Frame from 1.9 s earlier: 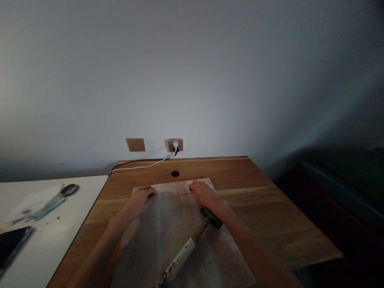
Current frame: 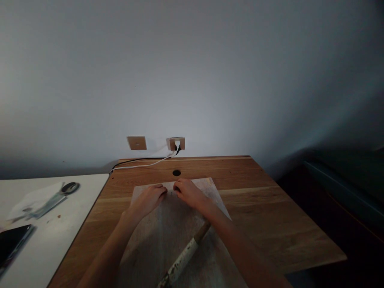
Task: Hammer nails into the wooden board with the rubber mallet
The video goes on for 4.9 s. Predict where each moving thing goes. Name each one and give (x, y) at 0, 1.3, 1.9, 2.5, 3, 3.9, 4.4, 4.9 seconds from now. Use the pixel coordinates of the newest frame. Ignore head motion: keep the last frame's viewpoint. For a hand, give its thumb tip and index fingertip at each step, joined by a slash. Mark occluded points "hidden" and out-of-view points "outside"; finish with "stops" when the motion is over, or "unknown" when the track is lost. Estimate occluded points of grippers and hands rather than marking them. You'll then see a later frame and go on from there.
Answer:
pale wooden board: (179, 235) (179, 235) (179, 235) (179, 235) (180, 238) (124, 240) (146, 236) (196, 244)
bunch of small nails: hidden hidden (171, 203) (193, 226) stops
left hand: (162, 194)/(165, 199) (165, 205)/(169, 206) (166, 211)/(173, 211) (155, 224)/(158, 226) (123, 261)/(127, 245) (50, 247)/(51, 244) (83, 243)/(83, 237) (140, 243)/(143, 234)
right hand: (174, 192)/(174, 192) (174, 193)/(170, 195) (175, 192)/(171, 193) (207, 205)/(200, 206) (231, 232)/(227, 223) (188, 242)/(181, 234) (199, 237)/(194, 227) (255, 236)/(250, 232)

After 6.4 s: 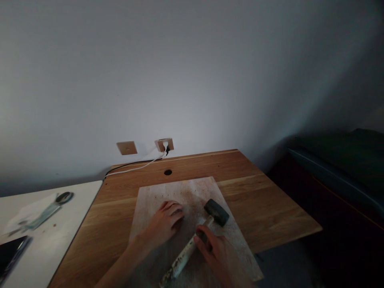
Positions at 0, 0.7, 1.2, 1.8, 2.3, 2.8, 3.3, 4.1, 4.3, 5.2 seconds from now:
rubber mallet: (199, 234) (225, 238) (306, 223) (222, 212) (218, 203) (213, 196) (222, 200) stops
left hand: (177, 221)/(186, 217) (172, 205)/(179, 201) (169, 201)/(171, 201) (170, 203)/(174, 203) (169, 196)/(173, 195) (181, 187)/(187, 184) (194, 181)/(200, 180) (197, 183)/(202, 181) (198, 182)/(202, 177) (194, 187)/(195, 183)
right hand: (196, 235)/(194, 233) (226, 249)/(223, 239) (279, 246)/(262, 249) (221, 219)/(224, 231) (216, 206)/(215, 212) (206, 191)/(208, 198) (216, 195)/(215, 198) (216, 195)/(215, 198) (216, 192)/(215, 198) (215, 194)/(213, 195)

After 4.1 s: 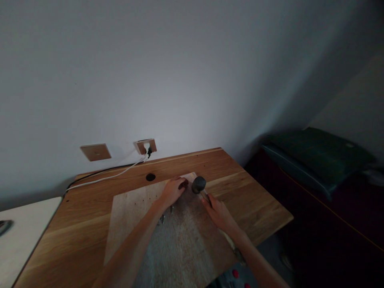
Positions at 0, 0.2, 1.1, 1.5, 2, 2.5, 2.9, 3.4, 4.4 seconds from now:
rubber mallet: (210, 203) (211, 201) (209, 203) (208, 203) (208, 204) (209, 204) (209, 204) (208, 200) (194, 198)
left hand: (183, 187)/(188, 185) (184, 187)/(188, 181) (180, 192)/(181, 188) (172, 207)/(178, 206) (176, 192)/(182, 188) (177, 188)/(183, 185) (177, 188)/(179, 188) (176, 189)/(181, 186) (173, 190)/(179, 179)
right hand: (204, 199)/(202, 202) (204, 196)/(203, 202) (203, 198)/(200, 199) (202, 200)/(201, 200) (203, 200)/(201, 201) (203, 199)/(201, 201) (203, 199)/(201, 201) (202, 196)/(200, 200) (190, 195)/(189, 195)

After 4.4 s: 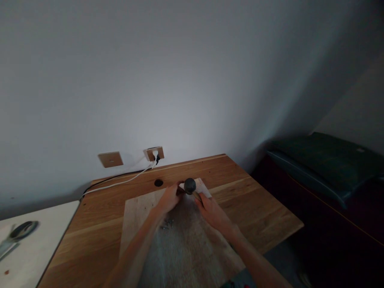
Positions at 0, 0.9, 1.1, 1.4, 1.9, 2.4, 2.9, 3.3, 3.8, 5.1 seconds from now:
rubber mallet: (201, 203) (214, 218) (214, 218) (213, 218) (212, 216) (194, 205) (193, 206) (205, 218) (207, 220) (191, 206)
left hand: (180, 195)/(185, 185) (174, 199)/(179, 200) (177, 198)/(181, 198) (175, 197)/(180, 198) (174, 198)/(181, 193) (174, 200)/(180, 187) (173, 199)/(179, 187) (159, 223)/(166, 222) (161, 221)/(168, 223) (168, 200)/(173, 191)
right hand: (197, 200)/(196, 200) (209, 215)/(207, 214) (208, 215)/(206, 213) (208, 215)/(206, 213) (206, 212)/(204, 215) (189, 203)/(188, 205) (189, 204)/(187, 204) (199, 217)/(197, 214) (202, 220)/(199, 217) (185, 203)/(185, 207)

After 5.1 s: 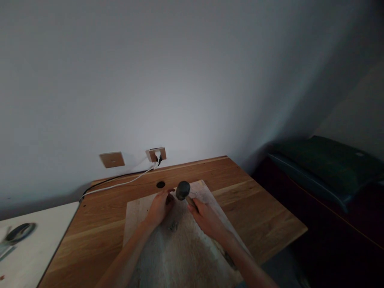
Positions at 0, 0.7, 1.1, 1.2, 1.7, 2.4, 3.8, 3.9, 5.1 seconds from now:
rubber mallet: (196, 208) (190, 210) (199, 213) (204, 217) (205, 222) (205, 221) (205, 222) (205, 222) (187, 210)
left hand: (171, 202)/(176, 192) (169, 203)/(175, 192) (170, 203)/(174, 197) (170, 211)/(173, 209) (170, 224)/(176, 227) (161, 208)/(166, 212) (164, 204)/(170, 203) (163, 203)/(168, 203) (164, 204)/(169, 198)
right hand: (190, 205)/(189, 210) (185, 208)/(185, 208) (194, 211)/(192, 213) (197, 215)/(196, 217) (200, 219)/(199, 219) (200, 219)/(200, 217) (200, 219)/(199, 219) (201, 219)/(199, 220) (183, 207)/(182, 211)

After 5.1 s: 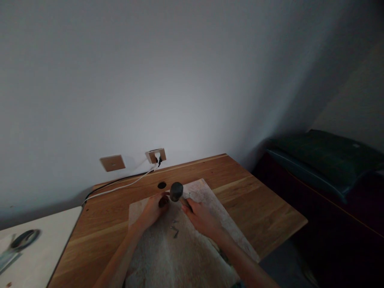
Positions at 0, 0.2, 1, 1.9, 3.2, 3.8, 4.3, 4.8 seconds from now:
rubber mallet: (189, 209) (186, 208) (185, 212) (200, 218) (182, 211) (177, 213) (192, 219) (194, 220)
left hand: (166, 204)/(171, 198) (165, 205)/(170, 197) (163, 204)/(167, 198) (156, 206)/(161, 208) (161, 206)/(164, 200) (159, 206)/(165, 193) (164, 224)/(166, 217) (151, 214)/(154, 211)
right hand: (184, 206)/(184, 210) (180, 207)/(180, 208) (181, 210)/(181, 210) (195, 216)/(195, 215) (176, 209)/(176, 213) (172, 212)/(173, 212) (187, 217)/(186, 218) (189, 217)/(189, 218)

